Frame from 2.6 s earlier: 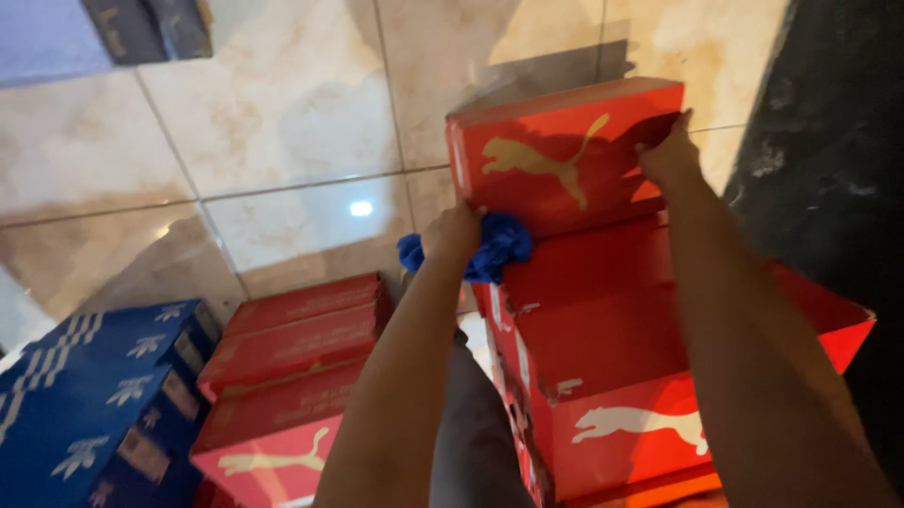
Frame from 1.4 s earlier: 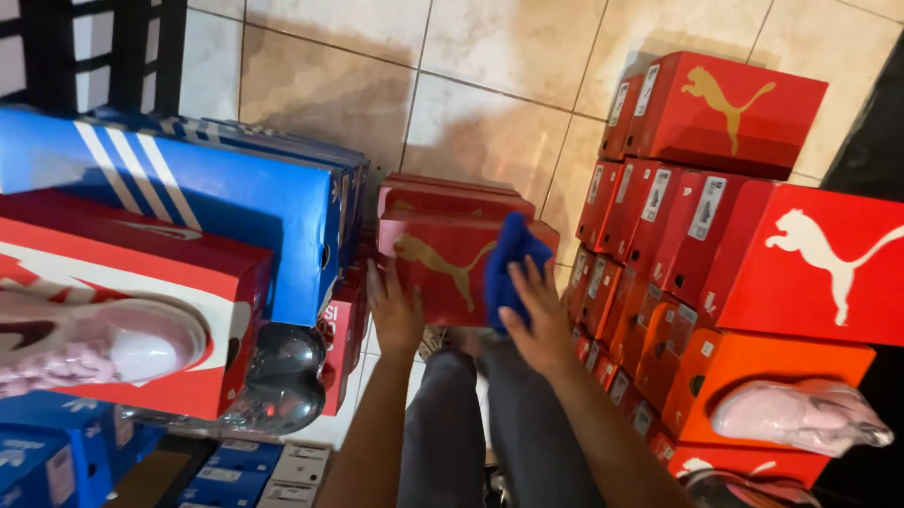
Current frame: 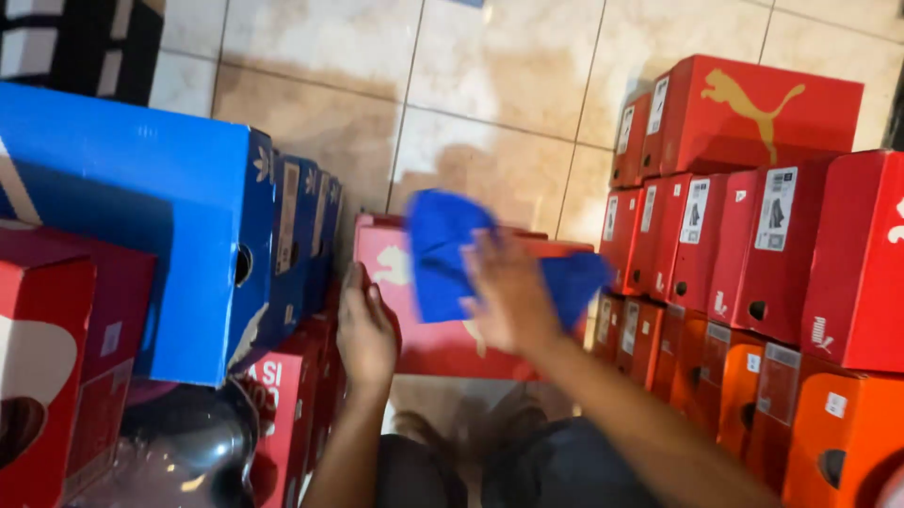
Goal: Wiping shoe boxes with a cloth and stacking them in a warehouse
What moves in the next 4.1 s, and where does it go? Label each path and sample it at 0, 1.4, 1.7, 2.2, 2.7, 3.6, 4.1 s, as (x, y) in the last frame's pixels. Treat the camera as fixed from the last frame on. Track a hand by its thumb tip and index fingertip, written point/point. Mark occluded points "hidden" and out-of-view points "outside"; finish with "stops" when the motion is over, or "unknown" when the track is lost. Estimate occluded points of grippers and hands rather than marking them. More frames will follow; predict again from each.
blue cloth: (466, 261) (555, 240) (476, 273) (463, 275) (459, 252) (579, 279) (575, 326)
left hand: (374, 291)/(360, 261) (366, 300)/(355, 252) (367, 299)/(358, 251) (349, 294)/(331, 253) (311, 327)/(300, 266) (377, 283)/(357, 245) (385, 278)/(365, 242)
right hand: (461, 299)/(460, 249) (541, 245)/(555, 242) (429, 304)/(438, 265) (409, 288)/(413, 238) (411, 283)/(414, 239) (527, 306)/(556, 273) (566, 298)/(564, 301)

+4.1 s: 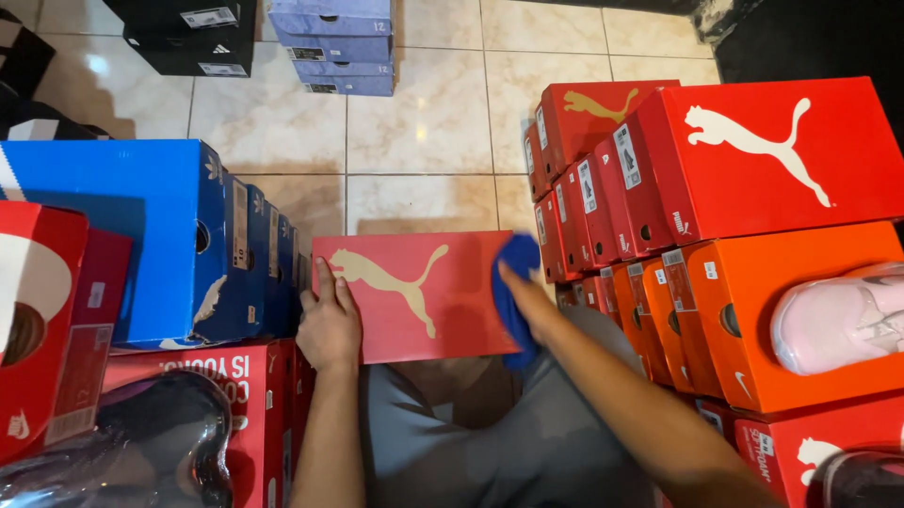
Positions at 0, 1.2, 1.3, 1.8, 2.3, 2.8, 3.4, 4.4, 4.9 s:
blue cloth: (517, 289) (495, 233) (475, 300) (482, 253) (490, 190) (516, 295) (482, 304) (486, 245) (292, 210)
red Puma shoe box with purple sneakers: (417, 296) (432, 250) (429, 249) (430, 252) (421, 253) (409, 240) (390, 241) (399, 273) (323, 254)
left hand: (341, 281)/(321, 260) (390, 256)/(356, 233) (385, 255)/(359, 238) (385, 259)/(359, 246) (386, 264)/(358, 251) (383, 267)/(355, 264) (375, 273)/(344, 270) (359, 292)/(341, 259) (283, 342)/(241, 279)
right hand: (494, 262)/(508, 277) (495, 215)/(493, 226) (471, 268)/(480, 277) (474, 228)/(475, 241) (471, 179)/(476, 189) (526, 267)/(525, 271) (502, 274)/(485, 270) (484, 228)/(476, 232) (279, 239)/(269, 165)

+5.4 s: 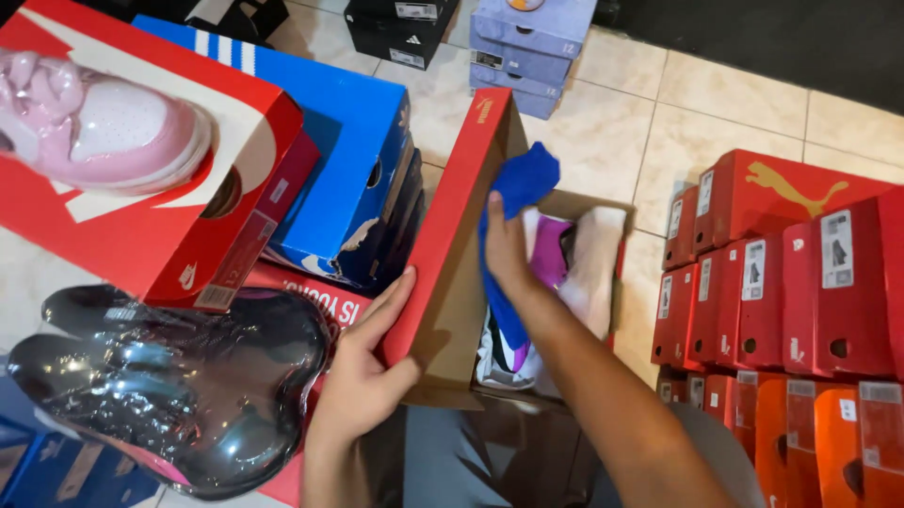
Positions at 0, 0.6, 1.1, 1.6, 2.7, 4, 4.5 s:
blue cloth: (511, 212) (479, 221) (489, 212) (484, 222) (505, 170) (515, 219) (776, 238)
red Puma shoe box with purple sneakers: (501, 282) (513, 268) (503, 272) (503, 273) (511, 278) (524, 272) (552, 293)
left hand: (408, 368)/(414, 279) (396, 355)/(404, 270) (406, 358)/(415, 270) (411, 354)/(405, 269) (419, 351)/(418, 273) (445, 355)/(450, 268) (544, 327)/(508, 263)
right hand: (492, 207)/(488, 199) (452, 259)/(467, 206) (460, 247)/(463, 227) (464, 256)/(480, 209) (465, 185)/(499, 170) (493, 205)/(497, 186) (806, 252)/(809, 229)

